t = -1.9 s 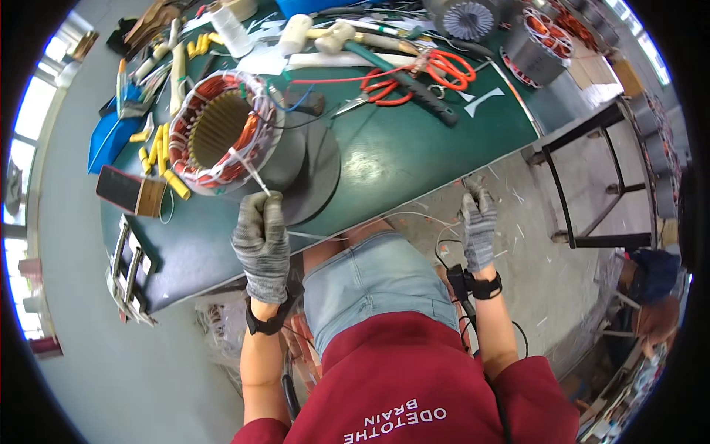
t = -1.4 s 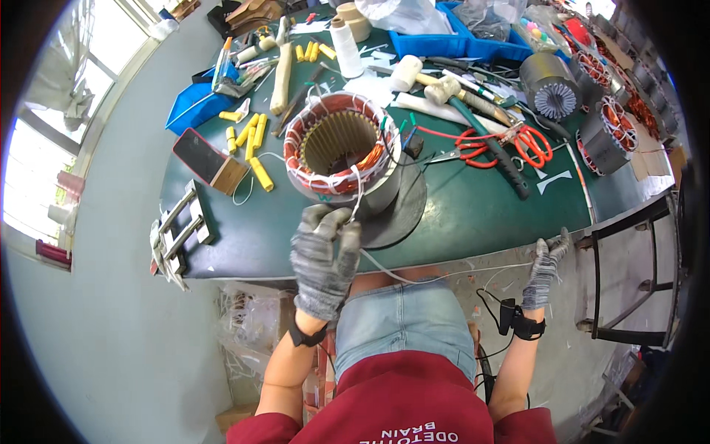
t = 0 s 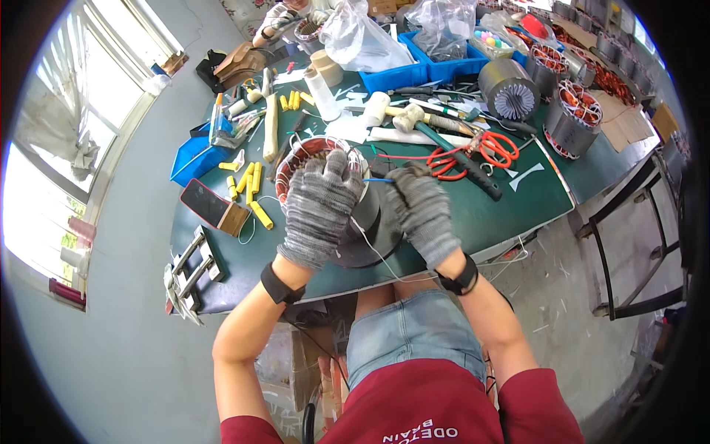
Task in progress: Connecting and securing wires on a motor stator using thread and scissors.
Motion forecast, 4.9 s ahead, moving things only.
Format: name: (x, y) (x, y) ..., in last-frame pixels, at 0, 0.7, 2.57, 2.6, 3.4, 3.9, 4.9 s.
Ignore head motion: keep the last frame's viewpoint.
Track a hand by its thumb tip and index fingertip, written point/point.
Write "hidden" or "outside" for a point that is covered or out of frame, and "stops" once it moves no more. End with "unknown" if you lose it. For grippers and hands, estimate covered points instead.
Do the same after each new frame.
white binding thread: (397, 277) (373, 261) stops
left hand: (347, 183)/(349, 167) (365, 200)/(355, 180) (360, 223)/(352, 221) (361, 224)/(353, 221) (395, 270)/(390, 242) (375, 280)/(381, 259) (336, 206)/(336, 195)
right hand: (387, 188)/(388, 165) (373, 202)/(358, 181) (430, 106)/(428, 102) (429, 105)/(428, 102) (398, 258)/(389, 255) (392, 269)/(374, 271) (381, 180)/(384, 166)

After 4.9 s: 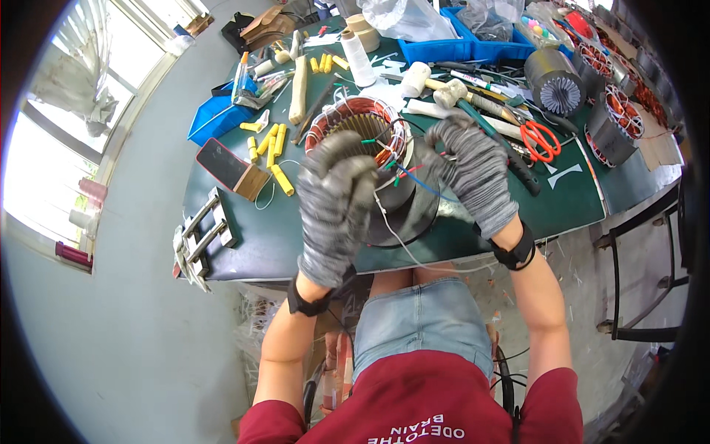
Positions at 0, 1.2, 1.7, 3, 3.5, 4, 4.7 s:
black insulating sleeve: hidden (353, 163) (352, 163) (382, 157) (377, 153) stops
left hand: (374, 178)/(375, 165) (338, 181)/(332, 169) (336, 181)/(329, 170) (367, 169)/(366, 162) (371, 185)/(363, 161) (412, 262)/(405, 234) (368, 208)/(362, 185)
right hand: (423, 154)/(428, 139) (394, 153)/(382, 143) (393, 153)/(383, 143) (401, 145)/(390, 136) (474, 187)/(461, 173) (446, 227)/(428, 215) (449, 192)/(444, 182)

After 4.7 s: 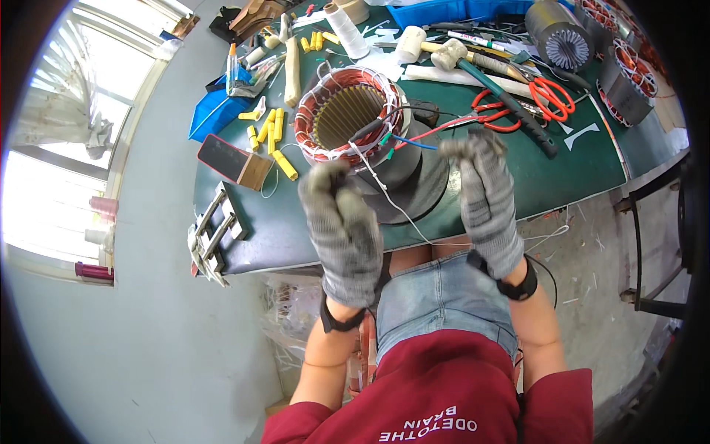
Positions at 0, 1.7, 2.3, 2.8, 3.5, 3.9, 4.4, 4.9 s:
black insulating sleeve: hidden hidden hidden (450, 180) (371, 169) (376, 155) (381, 144) (372, 154)
left hand: (362, 188)/(353, 164) (373, 158)/(363, 148) (359, 156)/(350, 149) (406, 209)/(383, 185) (354, 185)/(341, 173) (364, 171)/(352, 159) (370, 162)/(360, 152) (366, 155)/(335, 136)
right hand: (454, 162)/(448, 151) (396, 129)/(391, 114) (395, 125)/(387, 113) (459, 149)/(434, 121) (415, 151)/(413, 126) (412, 140)/(405, 123) (407, 137)/(402, 116) (370, 126)/(363, 103)

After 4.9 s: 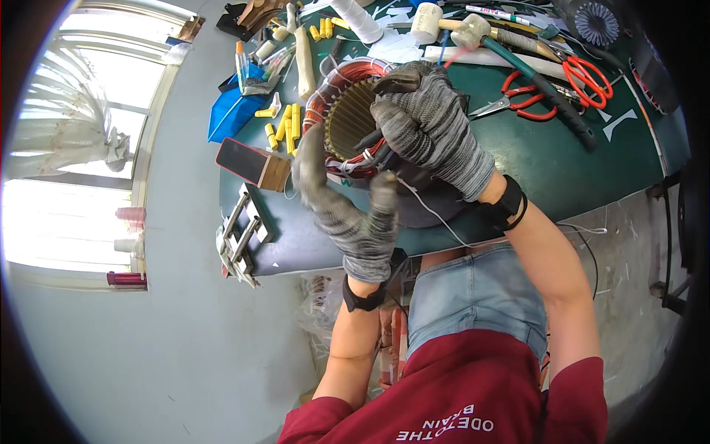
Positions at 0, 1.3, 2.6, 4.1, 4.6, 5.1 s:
white binding thread: (448, 228) (438, 231) (433, 226) (430, 224) (433, 227) (447, 191)
black insulating sleeve: (367, 141) hidden hidden hidden (389, 140) (387, 140)
black insulating sleeve: (380, 152) hidden hidden hidden (398, 146) (395, 148)
black insulating sleeve: (390, 161) hidden hidden hidden (406, 152) (404, 153)
left hand: (383, 165)/(345, 145) (386, 185)/(372, 183) (396, 171)/(387, 163) (390, 173)/(376, 163) (386, 169)/(372, 161) (381, 166)/(369, 159)
right hand: (385, 128)/(375, 102) (378, 119)/(378, 104) (393, 127)/(375, 110) (383, 126)/(393, 118) (429, 168)/(434, 138) (489, 233)/(490, 214)

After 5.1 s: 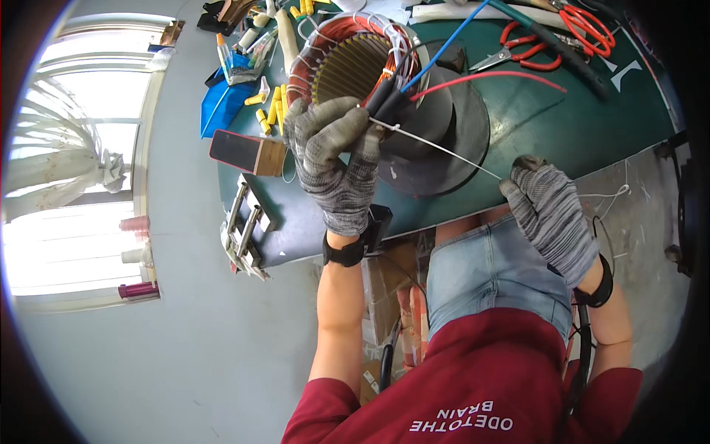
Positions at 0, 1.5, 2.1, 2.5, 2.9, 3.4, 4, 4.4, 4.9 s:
motor stator with copper windings and lead wires: (364, 87) (358, 89) (370, 85) (373, 93) (362, 88) (337, 91) (358, 94) (353, 94) (354, 99)
white binding thread: (455, 154) (434, 114) (466, 209) (477, 213) (462, 221) (444, 227) (552, 93) (578, 151) (450, 194)
black insulating sleeve: (379, 95) (389, 93) (374, 94) (374, 91) (377, 94) (383, 93) (390, 91) (392, 90) (394, 86)
black insulating sleeve: (390, 103) (400, 102) (385, 101) (386, 100) (389, 102) (395, 100) (403, 98) (402, 97) (406, 93)
metal lacing needle: hidden hidden (624, 173) (603, 169) (417, 132) hidden hidden hidden hidden
left hand: (378, 128)/(363, 120) (385, 125)/(375, 117) (371, 124)/(352, 104) (370, 124)/(354, 81) (368, 127)/(359, 81) (383, 126)/(278, 53) (388, 127)/(369, 101) (386, 125)/(368, 99) (394, 120)/(373, 96)
right hand: (508, 195)/(507, 172) (408, 134)/(407, 129) (627, 191)/(636, 184) (616, 202)/(619, 190) (427, 148)/(441, 131) (362, 33)/(336, 35) (675, 166)/(665, 146) (666, 286)/(673, 272) (452, 73)/(451, 72)

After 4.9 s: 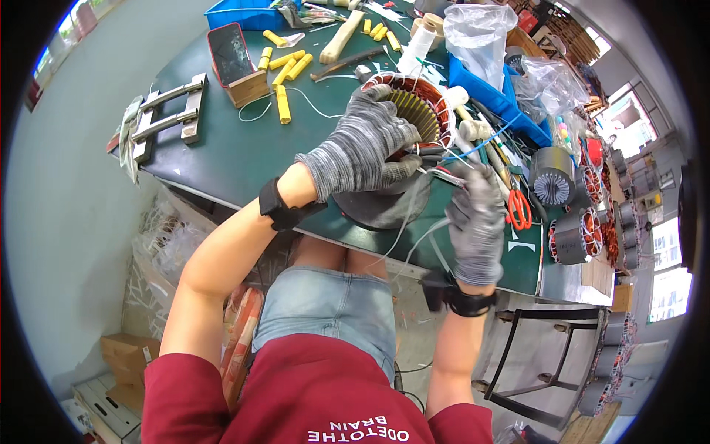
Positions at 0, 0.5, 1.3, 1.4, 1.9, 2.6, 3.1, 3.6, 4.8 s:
white binding thread: (405, 228) (359, 229) (370, 228) (375, 221) (371, 221) (375, 228) (382, 248) (411, 220) (474, 205)
black insulating sleeve: (430, 150) hidden hidden hidden hidden (415, 144) (405, 138) (413, 143) (421, 147)
black insulating sleeve: (432, 159) hidden hidden hidden hidden (415, 152) (404, 148) (413, 151) (421, 155)
left hand: (410, 163)/(411, 141) (407, 161)/(405, 146) (431, 174)/(486, 174) (423, 179)/(467, 179) (408, 177)/(427, 168) (407, 163)/(405, 143) (396, 153)/(398, 133) (403, 154)/(412, 131) (407, 160)/(416, 139)
right hand: (469, 175)/(465, 173) (432, 66)/(416, 64) (466, 208)/(445, 202) (473, 204)/(453, 198) (416, 192)/(401, 195) (434, 214)/(418, 208) (446, 317)/(453, 306) (428, 186)/(442, 176) (510, 257)/(510, 248)

